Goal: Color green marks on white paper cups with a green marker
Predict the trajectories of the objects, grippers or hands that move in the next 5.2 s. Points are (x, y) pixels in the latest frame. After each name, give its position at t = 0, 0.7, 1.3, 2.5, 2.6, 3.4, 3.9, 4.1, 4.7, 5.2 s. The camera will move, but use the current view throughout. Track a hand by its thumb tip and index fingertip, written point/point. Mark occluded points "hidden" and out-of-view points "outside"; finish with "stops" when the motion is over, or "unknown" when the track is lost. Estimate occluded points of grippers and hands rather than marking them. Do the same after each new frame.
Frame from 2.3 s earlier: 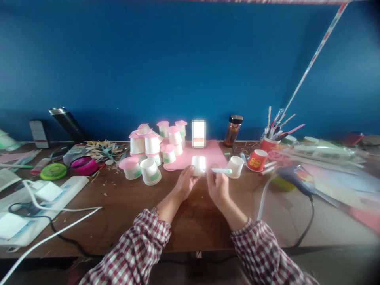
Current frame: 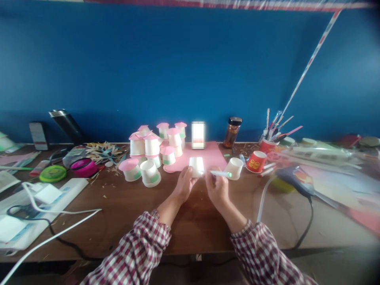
left hand: (192, 167)/(196, 167) (192, 167)/(198, 167) (192, 167)/(197, 166) (193, 166)/(199, 164) (193, 166)/(198, 164) (191, 165)/(198, 162) (189, 164)/(197, 162) (190, 164)/(197, 162) (187, 164)/(192, 163) (185, 163)/(190, 162)

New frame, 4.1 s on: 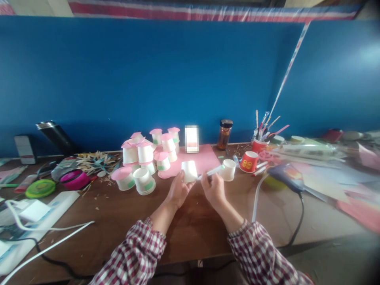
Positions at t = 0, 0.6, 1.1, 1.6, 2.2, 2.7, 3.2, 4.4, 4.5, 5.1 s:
green marker: (211, 172) (211, 178) (211, 178) (209, 180) stops
right hand: (204, 173)/(203, 180) (202, 176)/(200, 173) (202, 176)/(200, 174) (200, 177)/(199, 173) (200, 177)/(199, 176) (201, 177)/(199, 174) (199, 179)/(199, 178) stops

